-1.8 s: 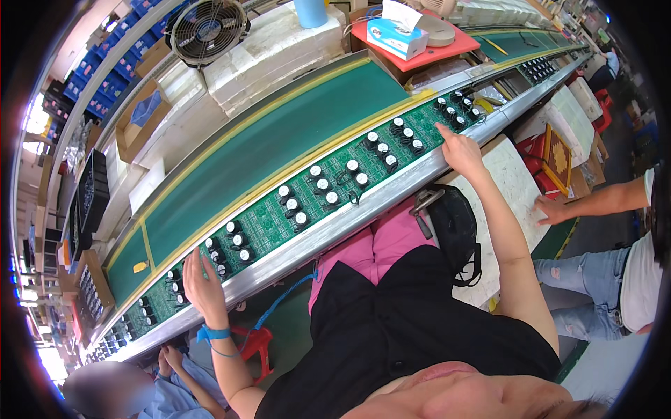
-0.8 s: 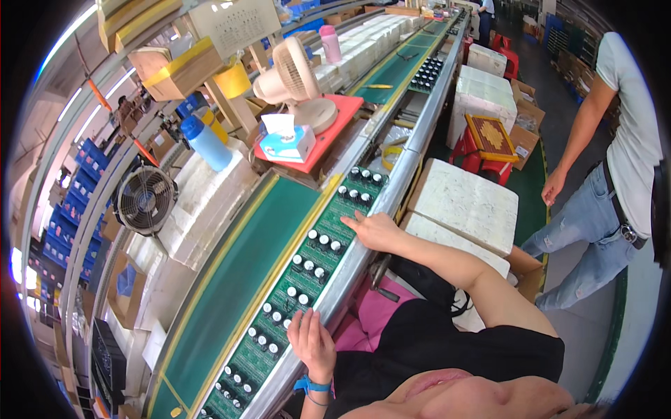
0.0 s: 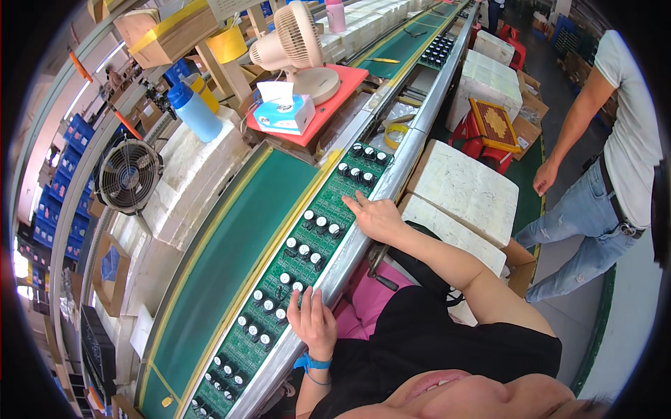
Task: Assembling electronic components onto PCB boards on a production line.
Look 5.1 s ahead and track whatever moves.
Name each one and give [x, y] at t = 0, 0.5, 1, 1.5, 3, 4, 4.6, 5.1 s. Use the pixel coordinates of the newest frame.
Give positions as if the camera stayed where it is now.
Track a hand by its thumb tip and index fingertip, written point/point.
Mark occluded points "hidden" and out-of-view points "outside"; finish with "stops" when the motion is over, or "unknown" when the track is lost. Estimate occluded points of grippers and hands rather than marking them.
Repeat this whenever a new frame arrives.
black capacitor with wire leads: hidden hidden hidden hidden hidden [480, 261] [449, 250] [432, 268]
cardboard tray of capacitors: hidden hidden hidden [533, 274] [478, 224] stops
left hand: [317, 305]/[317, 291] [318, 306]/[319, 290] [319, 305]/[320, 290] [324, 304]/[322, 289] [340, 301]/[348, 287] [404, 283]/[413, 271] [445, 258]/[451, 255] [432, 263]/[439, 257]

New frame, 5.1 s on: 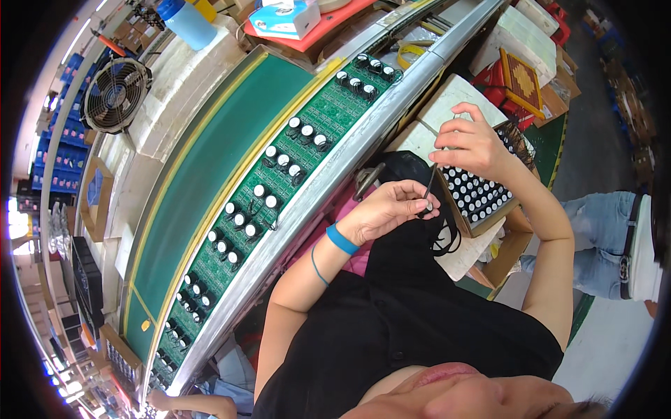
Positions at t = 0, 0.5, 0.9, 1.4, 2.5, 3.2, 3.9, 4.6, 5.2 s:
black capacitor with wire leads: [426, 207] [414, 173] [418, 172] [416, 171] [416, 197] [415, 192] [433, 207] [363, 113] [350, 109]
left hand: [426, 201]/[436, 196] [414, 187]/[420, 164] [420, 192]/[426, 181] [415, 181]/[417, 170] [428, 205]/[419, 190] [423, 203]/[403, 146] [422, 211]/[425, 170] [368, 228]/[356, 206] [352, 233]/[350, 221]
right hand: [445, 161]/[441, 156] [432, 188]/[430, 183] [426, 163]/[419, 162] [425, 179]/[429, 175] [428, 191]/[421, 181] [428, 199]/[419, 182] [424, 226]/[417, 205] [362, 124]/[359, 104] [352, 115]/[350, 102]

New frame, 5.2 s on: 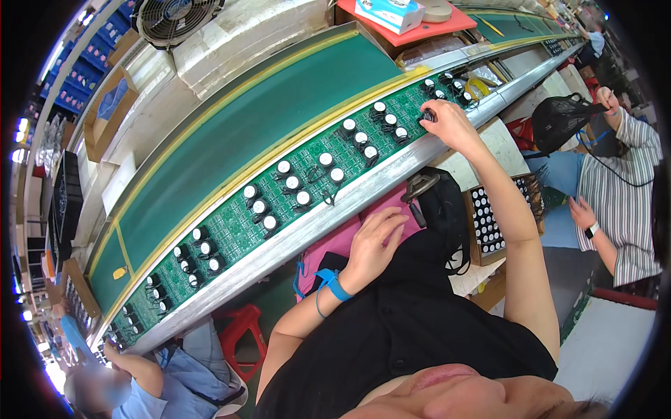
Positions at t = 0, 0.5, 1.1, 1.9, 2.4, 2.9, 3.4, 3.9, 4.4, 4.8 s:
black capacitor with wire leads: hidden hidden hidden hidden [465, 245] [443, 230] [431, 221] [414, 210] [428, 190] [455, 215]
right hand: [424, 121]/[425, 108] [424, 120]/[425, 108] [455, 135]/[457, 97] [482, 254]/[485, 250] [470, 254]/[473, 238] [457, 236]/[454, 224] [443, 206]/[438, 197] [435, 200]/[424, 192] [455, 212]/[450, 206] [466, 206]/[465, 201]

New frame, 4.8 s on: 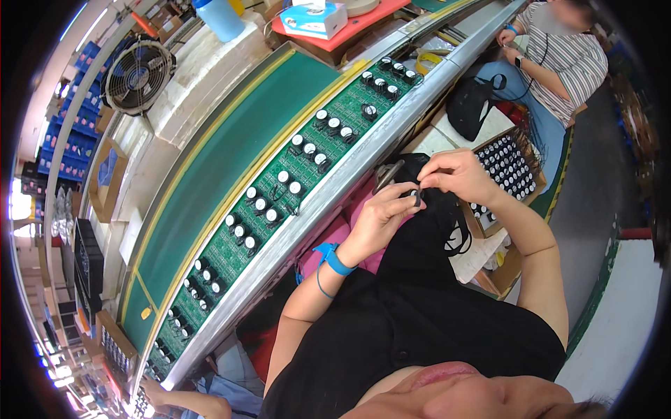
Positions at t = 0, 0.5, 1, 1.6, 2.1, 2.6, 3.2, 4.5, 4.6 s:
black capacitor with wire leads: [415, 196] [398, 190] [413, 207] [416, 217] [398, 182] [360, 94] stops
left hand: [412, 209]/[420, 199] [402, 200]/[407, 188] [413, 216]/[417, 206] [415, 224]/[410, 214] [395, 197]/[378, 164] [345, 237]/[341, 221] [316, 258]/[312, 248] [322, 250]/[319, 239] [322, 250]/[319, 239]
right hand: [423, 184]/[421, 180] [414, 205]/[414, 193] [420, 205]/[423, 204] [426, 216]/[425, 217] [397, 198]/[386, 177] [359, 103]/[357, 91] [361, 105]/[359, 94] [361, 108]/[362, 98] [361, 109]/[363, 99]

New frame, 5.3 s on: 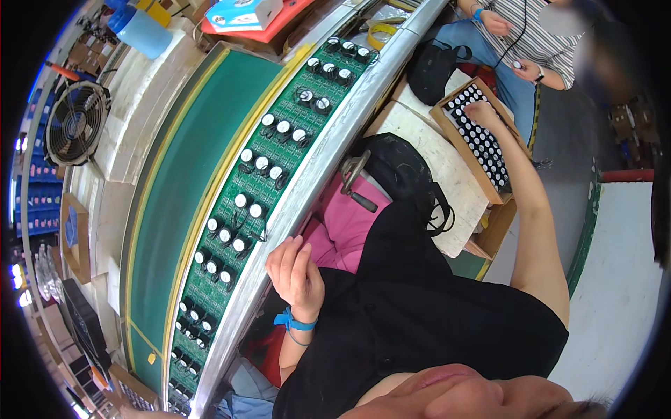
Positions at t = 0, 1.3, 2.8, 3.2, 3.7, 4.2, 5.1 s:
black capacitor with wire leads: hidden [416, 202] [341, 179] [373, 177] [332, 190] [383, 187] [367, 202]
left hand: [305, 254]/[307, 245] [380, 201]/[403, 193] [360, 204]/[352, 188] [378, 216]/[377, 203] [353, 207]/[345, 200] [384, 214]/[376, 208] [373, 225]/[318, 204]
right hand: [466, 114]/[463, 112] [423, 205]/[417, 194] [366, 183]/[354, 181] [368, 153]/[368, 149] [363, 189]/[355, 186] [376, 193]/[374, 179] [378, 186]/[371, 178]

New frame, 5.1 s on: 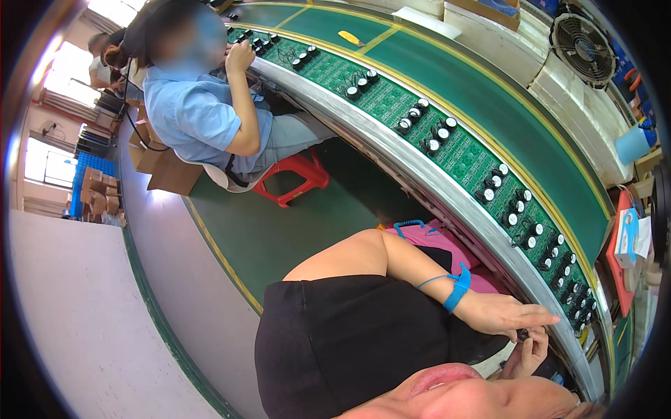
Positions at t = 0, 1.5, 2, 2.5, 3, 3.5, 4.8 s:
black capacitor with wire leads: [522, 334] [586, 273] [582, 277] [578, 278] [577, 280] [572, 266] [572, 266]
green circuit board panel: [468, 159] [468, 159] [468, 159] [468, 159] [468, 159] [468, 159] [559, 246]
left hand: [510, 339]/[557, 317] [372, 132]/[379, 120] [380, 135]/[388, 125] [385, 140]/[393, 130] [381, 144]/[386, 132] [371, 115]/[371, 104] [494, 212]/[512, 200]
right hand: [529, 342]/[529, 335] [583, 274]/[588, 267] [578, 278]/[582, 274] [576, 280]/[580, 275] [577, 278]/[583, 273] [553, 360]/[555, 356] [531, 354]/[543, 355]

